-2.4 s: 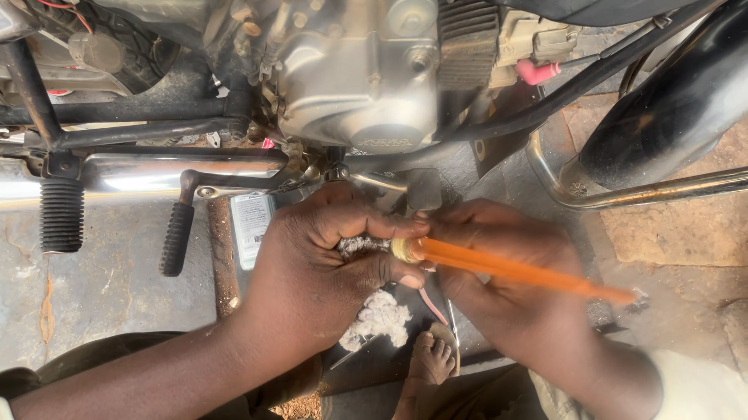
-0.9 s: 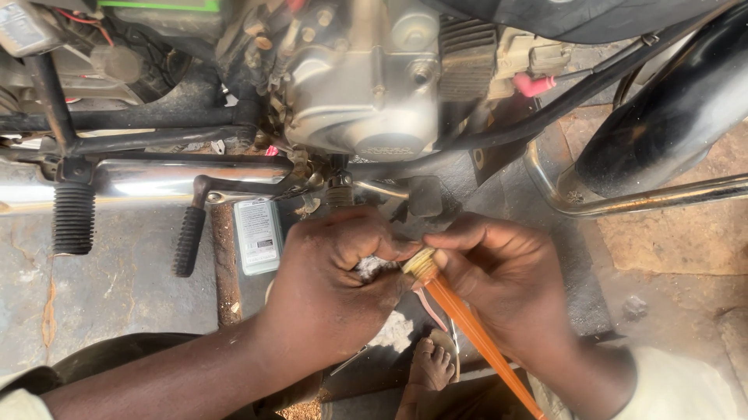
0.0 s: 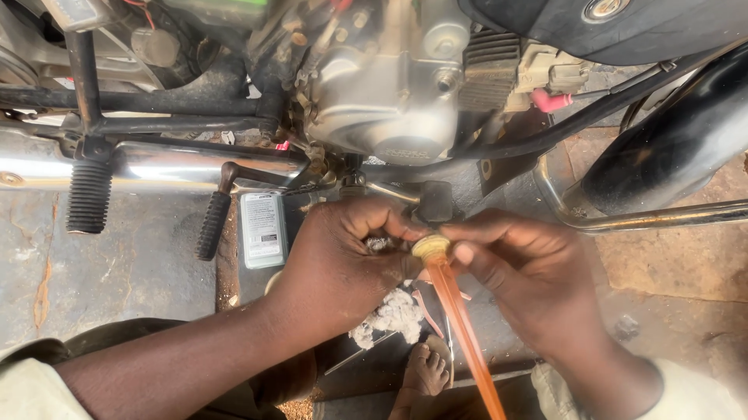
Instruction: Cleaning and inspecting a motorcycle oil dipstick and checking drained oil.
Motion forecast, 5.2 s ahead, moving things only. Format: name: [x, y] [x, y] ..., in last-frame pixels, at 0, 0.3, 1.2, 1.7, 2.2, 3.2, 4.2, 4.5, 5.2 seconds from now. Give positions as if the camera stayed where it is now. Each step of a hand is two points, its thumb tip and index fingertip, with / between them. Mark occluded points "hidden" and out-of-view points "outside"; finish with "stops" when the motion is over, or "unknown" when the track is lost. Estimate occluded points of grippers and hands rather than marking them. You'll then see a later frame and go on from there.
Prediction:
orange oil dipstick with beige cap: [463, 324] [482, 327] [465, 348] [482, 323] [521, 337] [528, 333] [507, 357] [516, 331] [483, 323]
white cotton rag wad: [388, 313] [407, 322] [400, 357] [405, 326] [417, 352] [400, 330] [383, 374] [395, 337] [401, 320]
left hand: [430, 267]/[425, 251] [440, 267]/[442, 249] [415, 294]/[413, 281] [441, 270]/[450, 244] [453, 288]/[457, 262] [437, 280]/[449, 256] [410, 308]/[432, 298] [434, 283]/[443, 249] [434, 268]/[443, 235]
right hand: [463, 253]/[454, 236] [460, 250]/[457, 238] [446, 277]/[446, 274] [468, 253]/[467, 241] [469, 259]/[462, 253] [468, 253]/[464, 246] [454, 293]/[458, 285] [460, 249]/[462, 236] [472, 247]/[459, 228]

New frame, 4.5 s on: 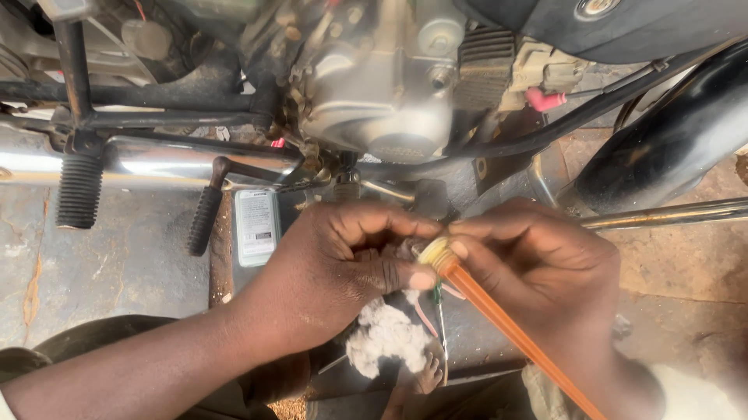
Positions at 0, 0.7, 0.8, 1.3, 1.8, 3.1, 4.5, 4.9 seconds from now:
orange oil dipstick with beige cap: [512, 330] [478, 322] [481, 323] [488, 339] [473, 343] [468, 340] [492, 328] [504, 342]
white cotton rag wad: [387, 335] [394, 318] [393, 320] [386, 350] [379, 352] [383, 372] [394, 339] [399, 359]
left hand: [428, 280]/[438, 244] [428, 264]/[439, 231] [429, 266]/[439, 236] [437, 291]/[437, 280] [431, 297]/[427, 289] [415, 293]/[406, 283] [432, 278]/[451, 233] [429, 290]/[444, 256]
right hand: [456, 246]/[459, 232] [468, 243]/[455, 224] [463, 243]/[453, 230] [460, 268]/[457, 264] [449, 269]/[450, 273] [445, 272]/[450, 280] [468, 253]/[461, 240] [459, 266]/[464, 270]

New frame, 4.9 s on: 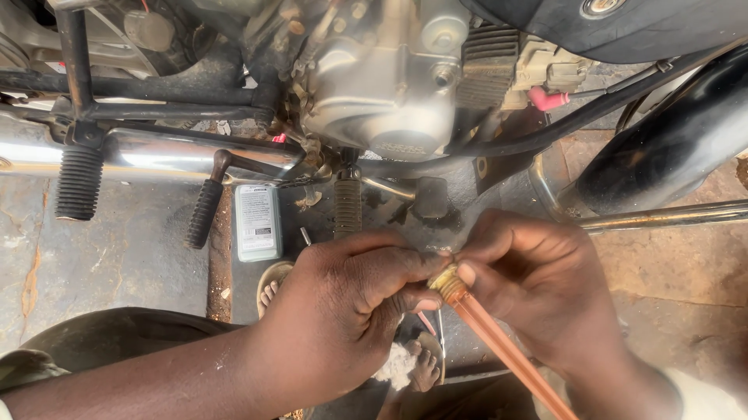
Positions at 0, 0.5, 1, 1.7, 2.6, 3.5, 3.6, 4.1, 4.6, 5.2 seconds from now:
orange oil dipstick with beige cap: [503, 348] [458, 359] [491, 326] [429, 265] [455, 314] [474, 315] [469, 288] [462, 298] [456, 309] [417, 333]
white cotton rag wad: [397, 364] [355, 370] [366, 335] [387, 332] [369, 298] [512, 203] [514, 188] [472, 276] [452, 233] [516, 317]
left hand: [428, 295]/[443, 261] [386, 300]/[401, 291] [426, 274]/[426, 223] [433, 286]/[410, 259] [412, 255]/[424, 215] [405, 250]/[409, 219] [408, 262]/[407, 229] [413, 274]/[403, 263] [416, 273]/[406, 254] [420, 260]/[432, 242]
right hand: [458, 270]/[463, 274] [420, 284]/[423, 284] [443, 242]/[437, 223] [448, 279]/[440, 253] [469, 246]/[494, 170] [527, 186]/[516, 175] [516, 187]/[521, 155] [469, 255]/[451, 245] [440, 281]/[438, 270] [483, 264]/[476, 239]

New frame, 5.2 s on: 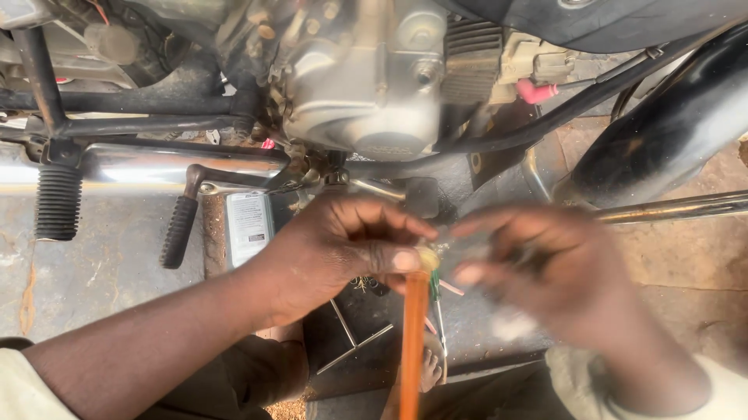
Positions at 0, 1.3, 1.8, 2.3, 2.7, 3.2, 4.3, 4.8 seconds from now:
orange oil dipstick with beige cap: [413, 333] [490, 321] [487, 343] [474, 346] [465, 344] [487, 336] [506, 326] [479, 347]
white cotton rag wad: [514, 313] [468, 322] [490, 335] [475, 341] [478, 326] [497, 336] [478, 325] [491, 348]
left hand: [414, 259]/[427, 240] [442, 277]/[424, 252] [434, 301]/[412, 278] [413, 309]/[402, 289] [412, 293]/[403, 281] [445, 303]/[423, 277] [443, 286]/[441, 261] [437, 319]/[419, 289]
right hand: [480, 261]/[472, 235] [459, 254]/[452, 234] [450, 272]/[447, 264] [442, 282]/[439, 277] [442, 282]/[439, 267] [460, 263]/[460, 254] [465, 254]/[463, 253] [459, 282]/[464, 289]

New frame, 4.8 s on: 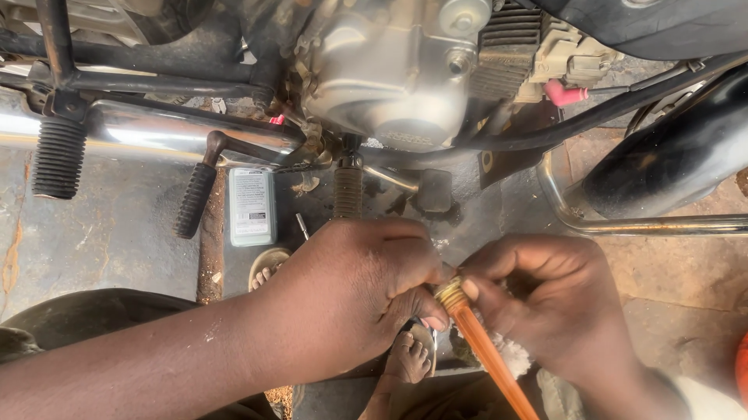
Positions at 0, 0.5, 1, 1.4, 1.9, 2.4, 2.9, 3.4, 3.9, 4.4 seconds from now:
orange oil dipstick with beige cap: [486, 352] [479, 352] [502, 333] [518, 329] [501, 337] [493, 342] [502, 324] [524, 360] [537, 327] [515, 339]
white cotton rag wad: [496, 352] [491, 346] [491, 338] [489, 335] [484, 340] [474, 340] [476, 323] [516, 358] [501, 325] [508, 350]
left hand: [447, 321]/[431, 288] [421, 297]/[416, 289] [451, 284]/[471, 252] [465, 287]/[478, 256] [452, 295]/[481, 251] [426, 294]/[454, 247] [445, 271]/[447, 235] [461, 320]/[456, 300] [455, 282]/[454, 238] [466, 299]/[472, 270]
right hand: [466, 283]/[470, 290] [455, 283]/[457, 288] [482, 267]/[481, 266] [485, 259]/[481, 262] [476, 269]/[467, 258] [460, 271]/[452, 269] [468, 250]/[462, 230] [472, 276]/[476, 277] [485, 252]/[472, 238] [485, 274]/[486, 279]

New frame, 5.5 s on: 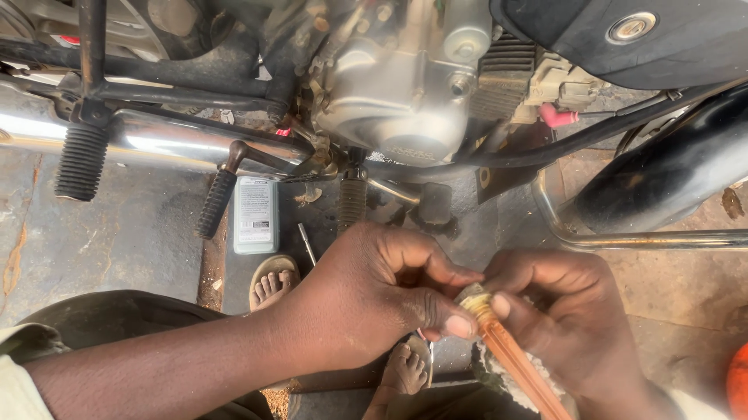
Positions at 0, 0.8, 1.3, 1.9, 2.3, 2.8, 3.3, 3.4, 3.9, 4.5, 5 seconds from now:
orange oil dipstick with beige cap: [514, 359] [499, 357] [503, 352] [446, 346] [426, 320] [442, 321] [444, 309] [449, 306] [437, 320] [454, 303] [455, 292]
white cotton rag wad: [514, 376] [485, 348] [494, 352] [492, 347] [497, 344] [505, 310] [485, 328] [479, 321] [494, 331] [491, 306] [509, 292]
left hand: [468, 318]/[473, 293] [443, 311]/[440, 296] [455, 300]/[456, 275] [437, 306]/[435, 291] [439, 281]/[445, 240] [431, 251]/[434, 242] [429, 261]/[432, 236] [432, 264]/[432, 240] [441, 264]/[454, 244] [438, 260]/[447, 233] [451, 279]/[452, 244]
right hand: [491, 297]/[494, 305] [468, 295]/[461, 295] [479, 282]/[472, 285] [467, 303]/[461, 291] [479, 285]/[465, 262] [493, 260]/[497, 236] [469, 270]/[458, 255] [462, 269]/[457, 256] [479, 277]/[476, 272] [476, 266]/[479, 247] [464, 276]/[475, 262]

